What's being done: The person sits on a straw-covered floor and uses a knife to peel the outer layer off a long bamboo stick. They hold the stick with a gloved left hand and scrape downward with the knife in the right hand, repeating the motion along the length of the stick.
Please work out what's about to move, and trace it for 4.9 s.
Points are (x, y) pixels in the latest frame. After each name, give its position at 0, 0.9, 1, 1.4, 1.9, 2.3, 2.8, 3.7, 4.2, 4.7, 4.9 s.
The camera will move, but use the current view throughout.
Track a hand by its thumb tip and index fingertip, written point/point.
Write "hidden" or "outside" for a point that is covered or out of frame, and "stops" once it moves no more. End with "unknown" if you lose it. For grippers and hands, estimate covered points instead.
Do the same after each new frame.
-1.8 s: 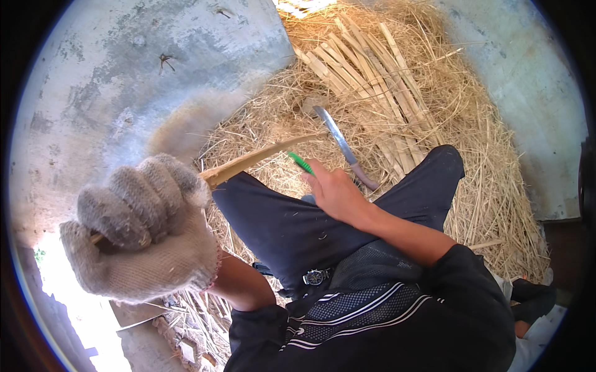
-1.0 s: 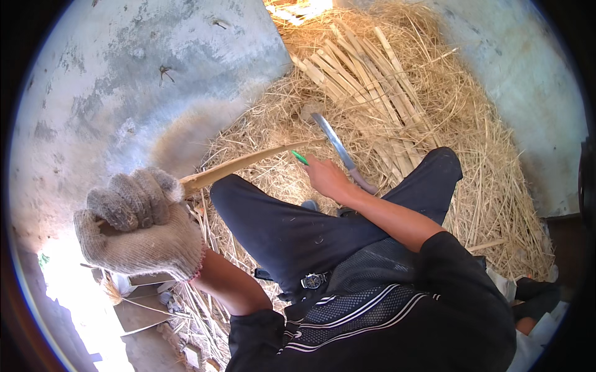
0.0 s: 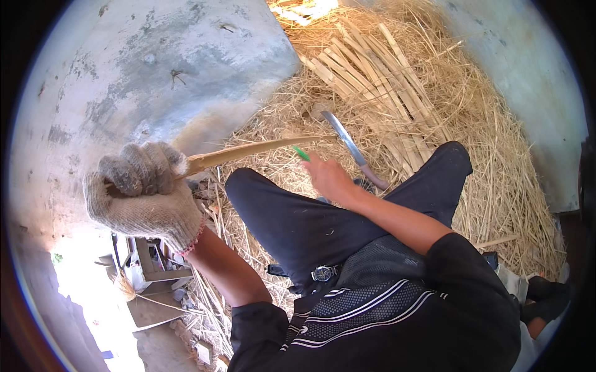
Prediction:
green utility knife: (302, 153) (326, 150) (305, 151) (301, 151) (315, 152) (309, 156) (319, 149) (342, 154) (319, 147) (284, 166) (304, 156)
left hand: (102, 168)/(127, 199) (101, 192)/(134, 222) (102, 191)/(134, 222) (102, 180)/(131, 209) (98, 184)/(131, 212) (97, 191)/(130, 220) (99, 190)/(133, 220) (100, 163)/(123, 192) (98, 181)/(129, 210) (98, 192)/(132, 219) (98, 190)/(134, 218)
right hand: (310, 164)/(315, 161) (326, 157)/(333, 158) (311, 162)/(317, 162) (307, 160)/(315, 158) (319, 161)/(325, 162) (322, 163)/(326, 159) (320, 157)/(326, 155) (343, 163)/(348, 164) (321, 153)/(327, 157) (291, 173)/(300, 171) (302, 168)/(312, 169)

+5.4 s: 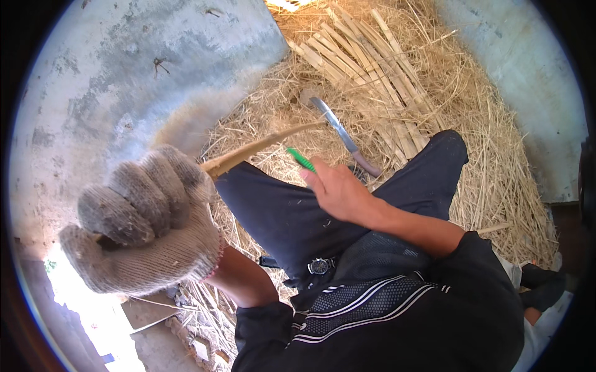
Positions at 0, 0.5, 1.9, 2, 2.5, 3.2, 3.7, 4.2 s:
long bamboo stick: (244, 152) (259, 149) (247, 160) (246, 162) (247, 162) (234, 164) (237, 154) (231, 149)
green utility knife: (301, 160) (296, 166) (290, 169) (277, 180) (303, 158) (308, 153) (308, 146) (299, 140)
left hand: (73, 216)/(134, 246) (66, 192)/(130, 223) (77, 223)/(141, 237) (77, 222)/(139, 237) (83, 214)/(134, 230) (87, 218)/(128, 238) (82, 208)/(124, 229) (75, 199)/(116, 223)
right hand: (305, 175)/(314, 173) (295, 184)/(308, 175) (293, 189)/(306, 182) (286, 200)/(299, 190) (302, 177)/(314, 174) (308, 163)/(317, 165) (309, 157)/(315, 160) (306, 149)/(311, 148)

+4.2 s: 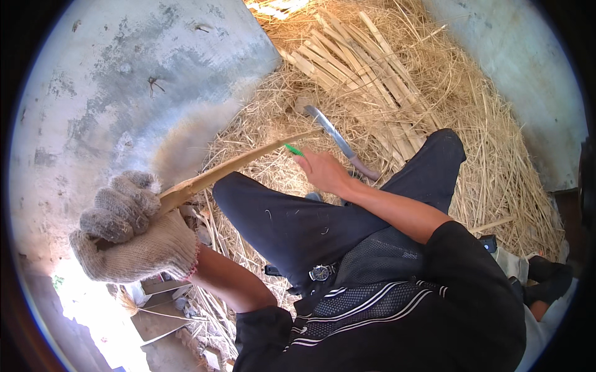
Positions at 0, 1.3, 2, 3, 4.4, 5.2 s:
long bamboo stick: (220, 171) (224, 181) (225, 202) (257, 187) (237, 164) (214, 171)
green utility knife: (294, 151) (294, 164) (305, 171) (285, 213) (305, 153) (276, 149)
left hand: (81, 225)/(119, 245) (105, 274)/(149, 279) (114, 288)/(166, 281) (137, 314)/(199, 285) (87, 240)/(137, 253) (81, 229)/(122, 243)
right hand: (302, 159)/(307, 158) (293, 177)/(305, 176) (309, 192)/(324, 188) (305, 222)/(318, 216) (301, 167)/(310, 167) (281, 158)/(292, 163)

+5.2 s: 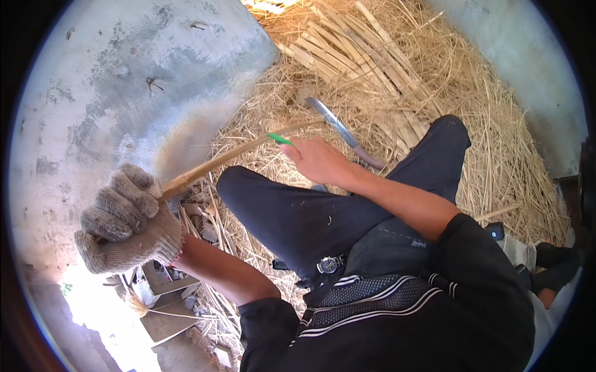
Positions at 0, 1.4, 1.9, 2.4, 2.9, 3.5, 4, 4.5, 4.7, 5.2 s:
long bamboo stick: (216, 162) (230, 144) (221, 148) (213, 159) (220, 147) (226, 158) (224, 155) (222, 153) (220, 150) (227, 147)
green utility knife: (279, 140) (302, 146) (306, 138) (299, 128) (308, 130) (328, 137) (315, 141) (281, 150) (286, 141) (306, 137)
left hand: (84, 226)/(126, 238) (67, 203)/(113, 226) (70, 200)/(117, 224) (73, 184)/(105, 209) (69, 220)/(96, 181) (69, 213)/(105, 205) (82, 224)/(123, 241) (79, 217)/(119, 236) (81, 210)/(115, 231) (82, 208)/(117, 231)
right hand: (284, 148)/(296, 154) (308, 157)/(313, 154) (304, 147)/(311, 151) (302, 141)/(311, 141) (307, 139)/(316, 142) (323, 143)/(331, 144) (313, 148)/(320, 151) (290, 156)/(296, 153) (289, 152)/(296, 151) (302, 148)/(307, 148)

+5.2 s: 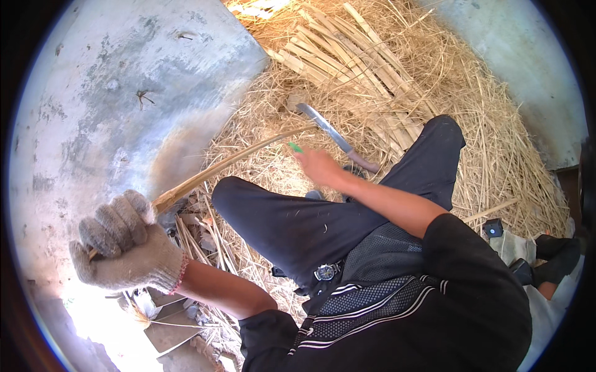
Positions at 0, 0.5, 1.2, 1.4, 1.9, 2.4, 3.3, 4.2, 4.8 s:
long bamboo stick: (212, 170) (211, 174) (221, 172) (217, 172) (224, 168) (218, 172) (209, 165) (201, 181) (205, 150)
green utility knife: (295, 148) (296, 147) (322, 145) (284, 151) (300, 145) (294, 147) (274, 143) (317, 151) (304, 136)
left hand: (78, 241)/(114, 260) (82, 233)/(114, 253) (77, 238)/(115, 260) (78, 244)/(114, 265) (74, 244)/(116, 265) (78, 250)/(117, 270) (82, 230)/(110, 250) (81, 227)/(106, 243) (67, 196)/(92, 214)
right hand: (292, 159)/(298, 159) (293, 152)/(301, 152) (316, 151)/(322, 152) (291, 157)/(300, 161) (299, 152)/(306, 156) (298, 154)/(303, 157) (276, 152)/(285, 155) (319, 156)/(324, 154) (300, 148)/(307, 151)

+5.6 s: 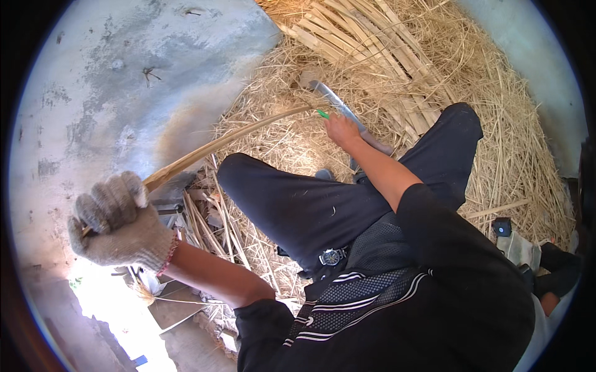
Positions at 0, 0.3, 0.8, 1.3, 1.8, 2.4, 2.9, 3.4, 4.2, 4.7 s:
green utility knife: (323, 114) (309, 120) (270, 135) (299, 131) (260, 150) (316, 129) (277, 126) (292, 121) (308, 126) (285, 138)
left hand: (73, 211)/(103, 232) (71, 216)/(103, 236) (68, 215)/(102, 227) (69, 213)/(101, 228) (67, 211)/(100, 230) (52, 197)/(99, 221) (57, 214)/(98, 196) (58, 214)/(88, 158) (62, 218)/(103, 228) (65, 220)/(108, 232)
right hand: (324, 123)/(333, 123) (349, 132)/(350, 128) (279, 145)/(283, 137) (300, 140)/(305, 130) (275, 160)/(283, 151) (313, 138)/(320, 136) (289, 142)/(294, 135) (291, 133)/(290, 119) (308, 136)/(314, 133) (294, 147)/(302, 145)

